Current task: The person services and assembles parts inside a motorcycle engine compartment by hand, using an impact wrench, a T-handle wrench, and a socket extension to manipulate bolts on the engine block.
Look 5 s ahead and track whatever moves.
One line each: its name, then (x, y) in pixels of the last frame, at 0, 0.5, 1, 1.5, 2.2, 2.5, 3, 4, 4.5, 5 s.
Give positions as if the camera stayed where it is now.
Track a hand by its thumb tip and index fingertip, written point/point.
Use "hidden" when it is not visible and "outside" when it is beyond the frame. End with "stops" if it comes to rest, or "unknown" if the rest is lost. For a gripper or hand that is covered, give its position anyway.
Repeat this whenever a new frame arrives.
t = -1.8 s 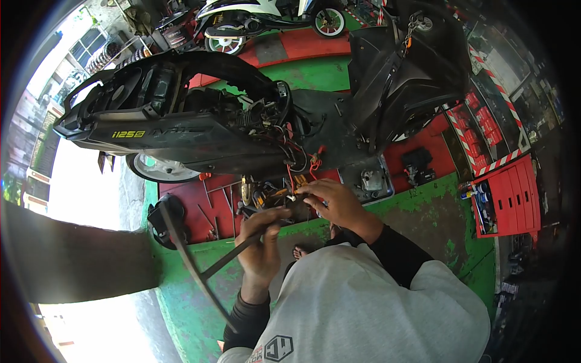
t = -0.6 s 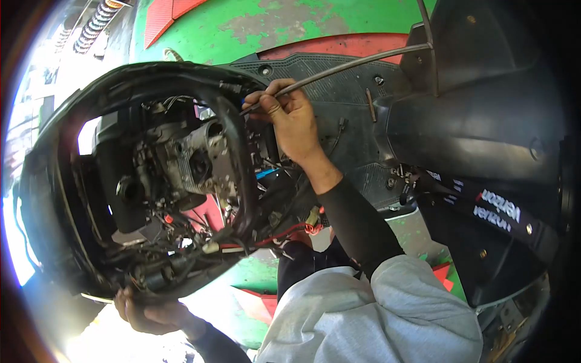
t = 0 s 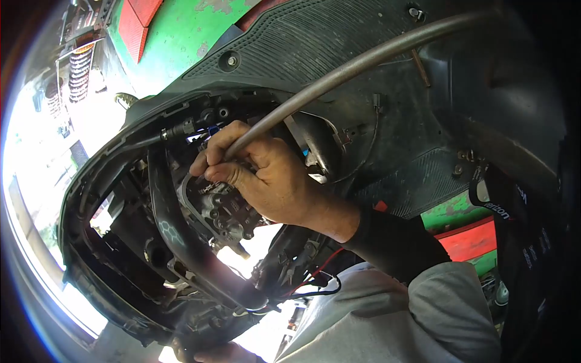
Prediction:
long metal T-handle wrench: (350, 70) (309, 64) (333, 73) (465, 79) (261, 167) (259, 164) (258, 172) (248, 178) (288, 150) (290, 157)
left hand: (190, 341)/(173, 339) (186, 334)/(175, 335) (193, 353)/(181, 343) unknown
right hand: (207, 174)/(213, 163) (201, 167)/(205, 158) (198, 181)/(200, 167) (201, 197)/(189, 186) unknown

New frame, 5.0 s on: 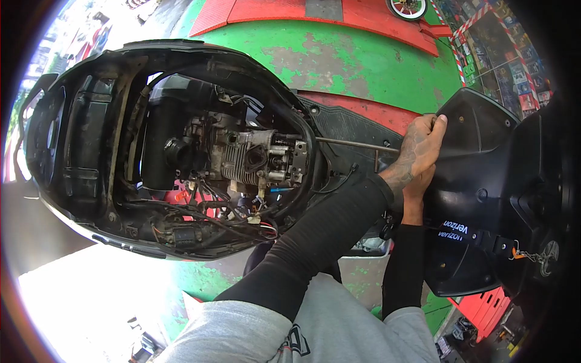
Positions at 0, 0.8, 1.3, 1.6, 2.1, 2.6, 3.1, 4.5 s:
left hand: (443, 117)/(438, 136) (447, 128)/(434, 147) (448, 144)/(434, 160) (443, 171)/(430, 177) (438, 191)/(431, 183) (391, 185)/(389, 167) (346, 223)/(351, 215) (321, 134)/(323, 128)
right hand: (410, 153)/(409, 144) (415, 166)/(411, 155) (417, 167)/(410, 156) (416, 167)/(410, 156) (425, 157)/(417, 148) (414, 139)/(403, 148) (400, 141)/(411, 160) (417, 149)/(413, 134)

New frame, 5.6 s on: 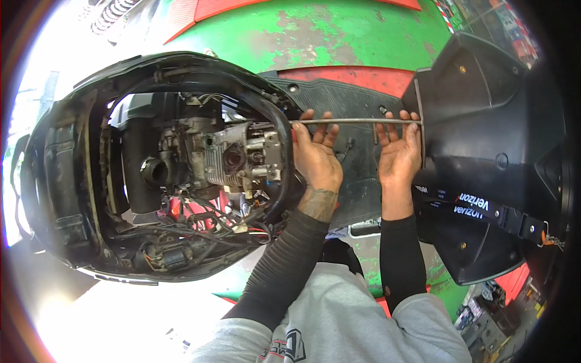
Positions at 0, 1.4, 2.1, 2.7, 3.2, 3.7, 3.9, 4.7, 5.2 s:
left hand: (294, 123)/(289, 115) (308, 124)/(310, 119) (306, 124)/(307, 119) (309, 119)/(316, 115) (312, 122)/(320, 121) (310, 118)/(318, 118) (311, 119)/(320, 117) (316, 116)/(323, 116) (308, 118)/(316, 119)
right hand: (417, 125)/(411, 114) (403, 124)/(401, 116) (402, 124)/(400, 115) (399, 118)/(397, 109) (416, 126)/(436, 105) (391, 99)/(399, 110) (396, 99)/(402, 108) (408, 98)/(406, 91) (424, 98)/(403, 96)

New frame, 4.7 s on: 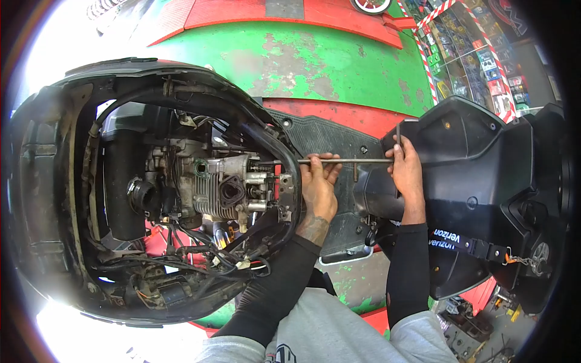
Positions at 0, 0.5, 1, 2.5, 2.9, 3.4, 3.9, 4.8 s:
left hand: (314, 157)/(320, 157) (306, 157)/(312, 159) (310, 156)/(316, 159) (308, 157)/(313, 157) (318, 157)/(326, 157) (329, 158)/(332, 157) stops
right hand: (397, 147)/(394, 139) (413, 149)/(394, 145) (420, 161)/(392, 151) (396, 133)/(398, 149) (381, 153)/(387, 165) (376, 154)/(386, 168) (374, 156)/(389, 162) (389, 142)/(390, 151)

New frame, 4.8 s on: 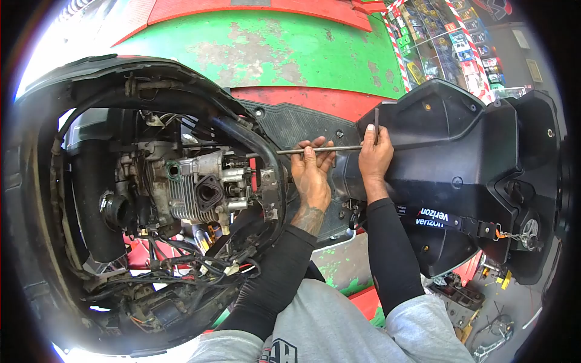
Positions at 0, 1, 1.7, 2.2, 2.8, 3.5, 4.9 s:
right hand: (369, 125)/(370, 134) (371, 136)/(371, 132) (396, 132)/(371, 141) (395, 129)/(373, 145) (393, 131)/(373, 144) (388, 132)/(371, 130) (364, 132)/(370, 147)

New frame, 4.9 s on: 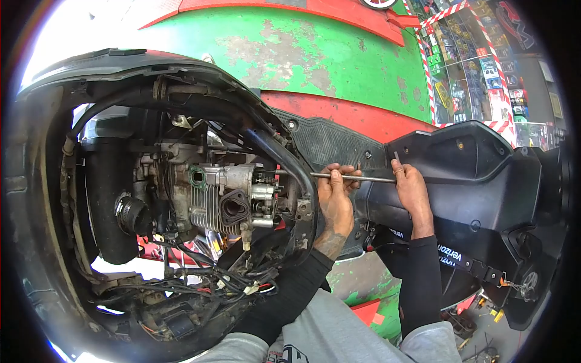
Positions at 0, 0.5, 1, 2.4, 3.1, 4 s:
right hand: (396, 161)/(399, 176) (402, 156)/(400, 165) (412, 174)/(403, 171) (405, 168)/(398, 160) (403, 164)/(396, 168) (408, 154)/(418, 142)

